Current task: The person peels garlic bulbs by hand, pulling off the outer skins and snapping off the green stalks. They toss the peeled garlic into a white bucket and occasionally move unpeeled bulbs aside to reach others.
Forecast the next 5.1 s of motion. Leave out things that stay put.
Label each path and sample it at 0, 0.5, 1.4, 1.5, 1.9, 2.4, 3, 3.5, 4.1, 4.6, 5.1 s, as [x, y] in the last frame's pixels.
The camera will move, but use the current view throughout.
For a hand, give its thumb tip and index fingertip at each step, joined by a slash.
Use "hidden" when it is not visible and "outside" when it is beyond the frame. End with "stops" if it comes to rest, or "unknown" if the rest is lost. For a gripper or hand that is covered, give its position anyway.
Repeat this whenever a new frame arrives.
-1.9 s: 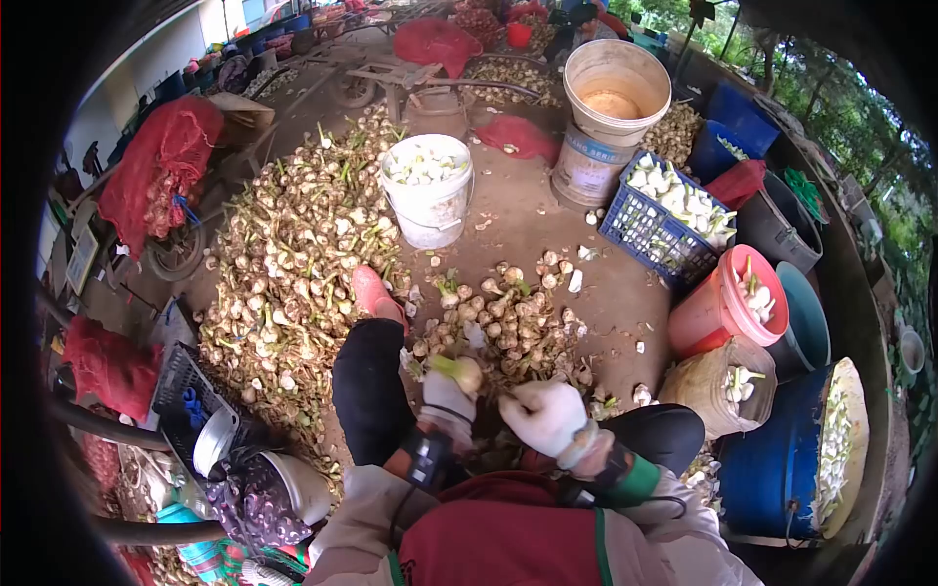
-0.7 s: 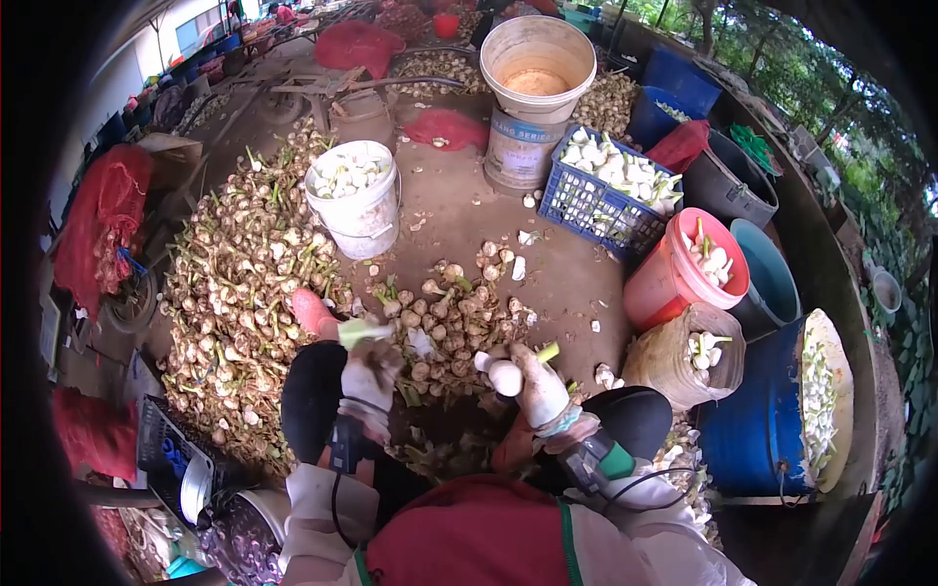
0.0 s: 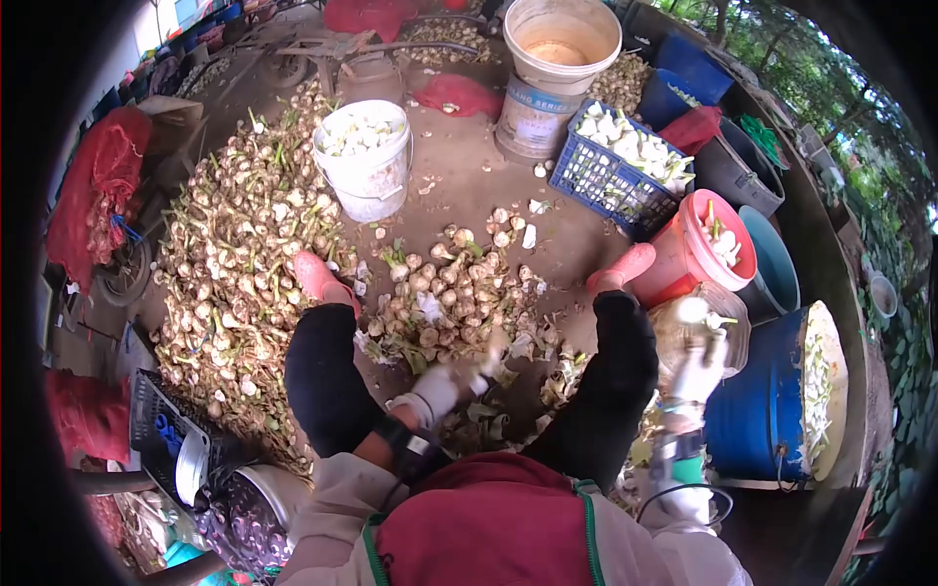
garlic bulb with green stalk: hidden hidden [434, 355] [452, 351] [478, 336] [475, 344] [451, 358] [492, 374] [479, 369] [459, 352] hidden
left hand: [480, 380]/[480, 370] [462, 370]/[455, 377] [417, 344]/[431, 333] [449, 348]/[455, 338] [458, 342]/[465, 344] [465, 365]/[468, 357] [468, 360]/[458, 345] [434, 368]/[427, 345] [460, 384]/[452, 375] [387, 344]/[390, 342] [416, 356]/[416, 356]
right hand: [700, 336]/[709, 328] [457, 328]/[472, 319] [452, 375]/[456, 330] [456, 375]/[463, 335] [490, 338]/[480, 337] [490, 326]/[472, 322] [508, 341]/[472, 363] [517, 390]/[509, 379] [496, 395]/[501, 390] [480, 362]/[482, 355] [434, 323]/[438, 319]

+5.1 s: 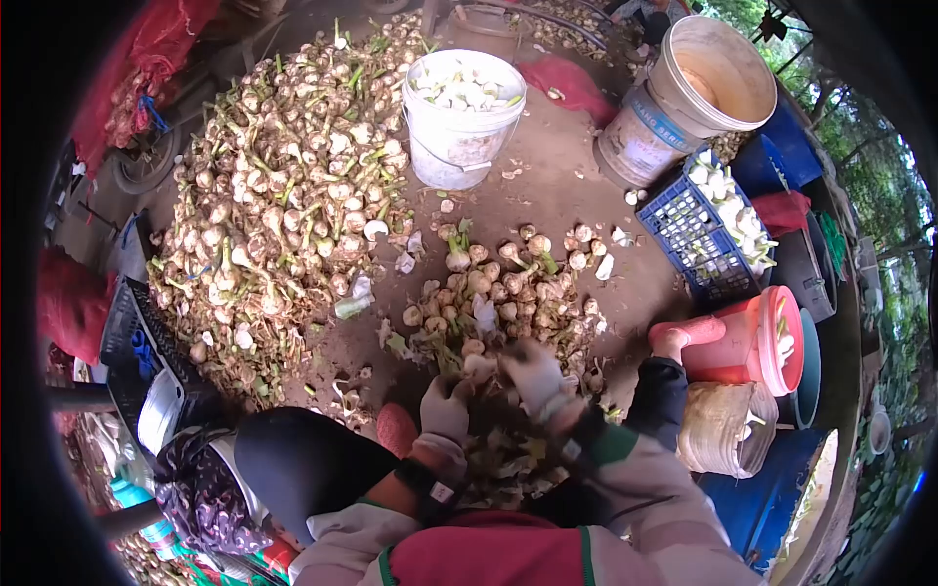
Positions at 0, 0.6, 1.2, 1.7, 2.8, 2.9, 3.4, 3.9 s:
garlic bulb with short stalk: hidden hidden [471, 400] [476, 425] [584, 457] [557, 448] [558, 450] [540, 434]
left hand: [465, 382]/[463, 381] [498, 397]/[491, 397] [468, 380]/[480, 386] [468, 401]/[488, 395] [525, 454]/[542, 424] [562, 483]/[564, 442] [542, 463]/[536, 455] [532, 430]/[534, 417]
right hand: [503, 356]/[507, 351] [512, 322]/[510, 309] [516, 479]/[533, 489] [558, 522]/[572, 525] [609, 444]/[580, 427] [583, 449]/[567, 422] [578, 463]/[578, 456] [559, 433]/[541, 427]

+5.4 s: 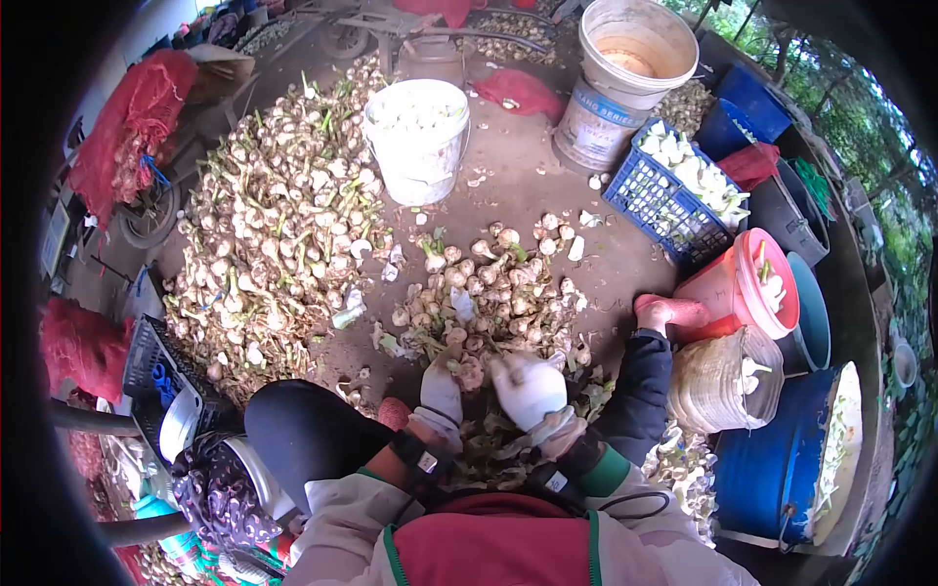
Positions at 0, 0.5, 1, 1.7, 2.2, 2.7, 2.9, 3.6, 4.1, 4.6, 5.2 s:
garlic bulb with green stalk: [469, 372] [523, 382] [538, 398] [544, 398] [508, 387] [518, 417] [502, 392] [510, 280] [476, 246] hidden hidden
left hand: [459, 348]/[469, 353] [487, 361]/[501, 366] [519, 387]/[521, 389] [534, 411]/[531, 410] [502, 409]/[493, 391] [346, 344]/[349, 340] [458, 410]/[460, 343] [482, 311]/[468, 268] [440, 244]/[450, 247] [354, 297]/[344, 304] [351, 331]/[357, 336]
right hand: [492, 366]/[502, 374] [515, 402]/[543, 361] [515, 416]/[532, 380] [559, 364]/[530, 365] [532, 389]/[543, 371] [561, 430]/[566, 417] [551, 396]/[547, 381] [541, 298]/[524, 281] [502, 243]/[477, 241] [757, 323]/[766, 319] [389, 129]/[384, 117]

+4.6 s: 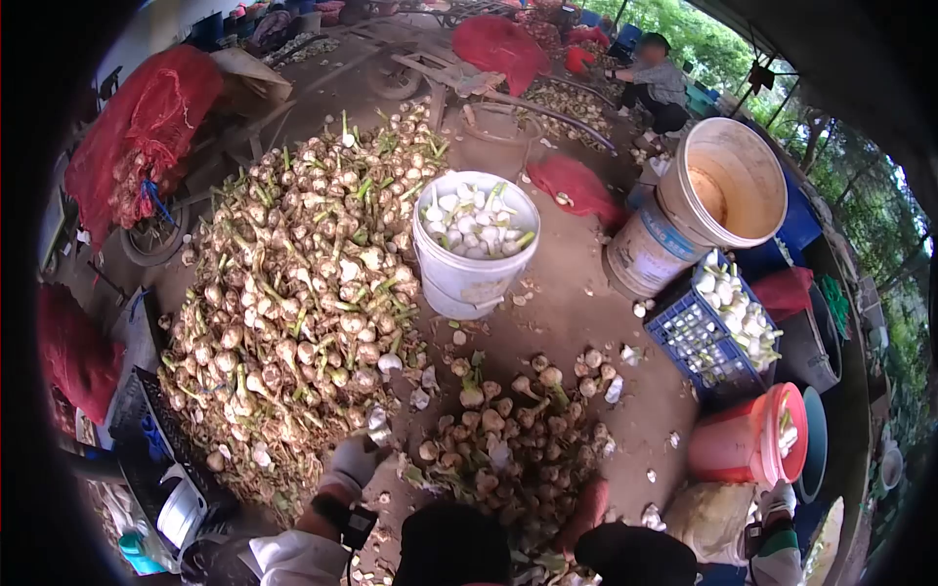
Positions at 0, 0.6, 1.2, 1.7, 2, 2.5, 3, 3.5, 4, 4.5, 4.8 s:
garlic bulb with thick green stalk: [471, 396] [471, 396] [471, 396] [471, 396] [439, 395] [394, 420] [494, 491] [533, 506] [535, 527] [562, 552] outside
left hand: [390, 449]/[375, 449] [377, 467]/[381, 468] [414, 381]/[394, 336] [383, 431]/[390, 432] [411, 393]/[414, 389] [361, 377]/[393, 379] [475, 523]/[481, 522] [529, 540]/[539, 521] [565, 557]/[551, 521] [449, 516]/[466, 538] outside
right hand: [768, 487]/[777, 482] [445, 241]/[440, 223] [424, 363]/[421, 359] [472, 344]/[474, 325] [443, 395]/[445, 384] [447, 475]/[468, 480] [507, 540]/[491, 534] [545, 569]/[559, 512] [573, 530]/[567, 511] [603, 564]/[592, 563] outside

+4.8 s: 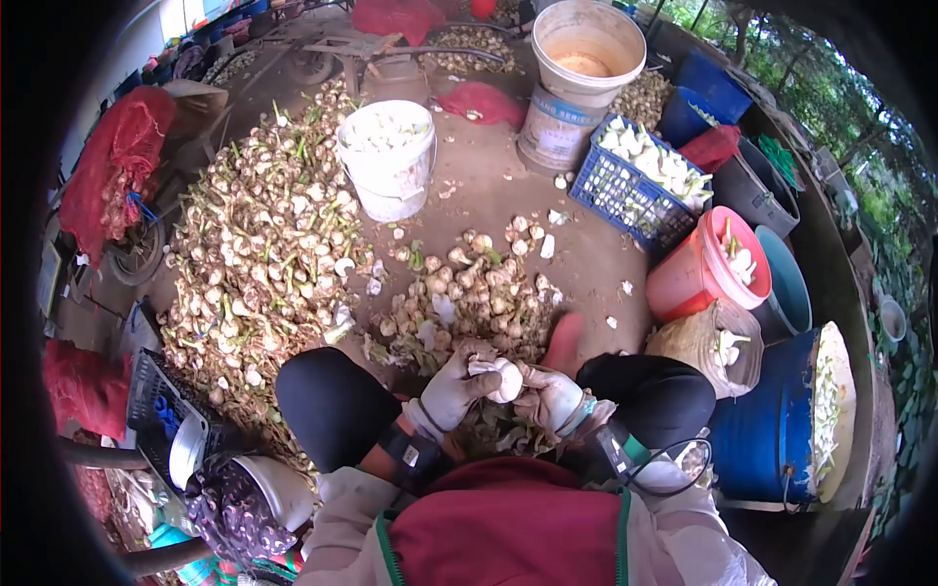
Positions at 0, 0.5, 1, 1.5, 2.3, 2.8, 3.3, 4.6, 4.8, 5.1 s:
garlic bulb with thick green stalk: [503, 381] [523, 354] hidden hidden hidden hidden hidden hidden hidden hidden
garlic bulb with green stalk: hidden hidden hidden hidden hidden [457, 340] [487, 374] [352, 336] [352, 336] [382, 322]
left hand: [498, 381]/[493, 359] [527, 369]/[516, 366] [517, 372]/[515, 362] [542, 416]/[532, 397] [486, 370]/[482, 359] [451, 344]/[464, 339] [467, 352]/[474, 340] [503, 397]/[498, 388] [484, 411]/[475, 404] [342, 317]/[338, 312]
right hand: [521, 363]/[501, 371] [546, 348]/[543, 349] [726, 319]/[738, 318] [692, 374]/[703, 355] [440, 292]/[435, 276] [480, 343]/[486, 340] [482, 390]/[490, 342] [532, 354]/[507, 354] [543, 359]/[534, 360] [511, 387]/[509, 388]

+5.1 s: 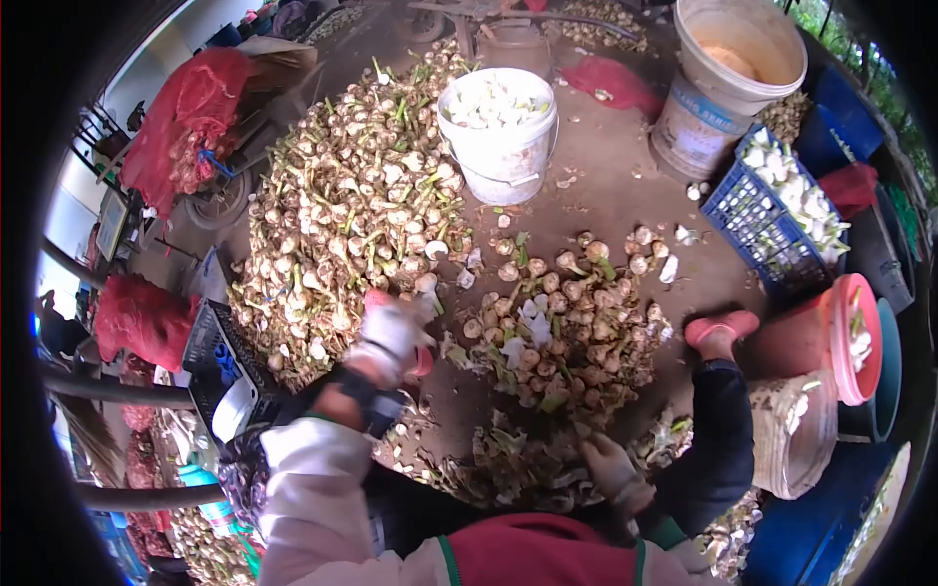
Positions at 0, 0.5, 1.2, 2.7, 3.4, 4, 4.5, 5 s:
garlic bulb with green stalk: [417, 457] [491, 432] [581, 394] [779, 381] hidden hidden hidden hidden
garlic bulb with pale stalk: hidden hidden hidden hidden [596, 311] [516, 404] [602, 460] [601, 448]
left hand: [415, 323]/[413, 315] [431, 287]/[432, 270] [551, 385]/[528, 340] [564, 438]/[565, 436] [545, 383]/[546, 383] [500, 386]/[520, 387] [586, 440]/[588, 448] [583, 469]/[595, 466]
right hand: [586, 445]/[584, 441] [581, 419]/[571, 425] [583, 395]/[576, 374] [775, 378]/[776, 373] [595, 327]/[600, 320] [562, 473]/[578, 475] [603, 477]/[613, 452] [626, 427]/[591, 424]

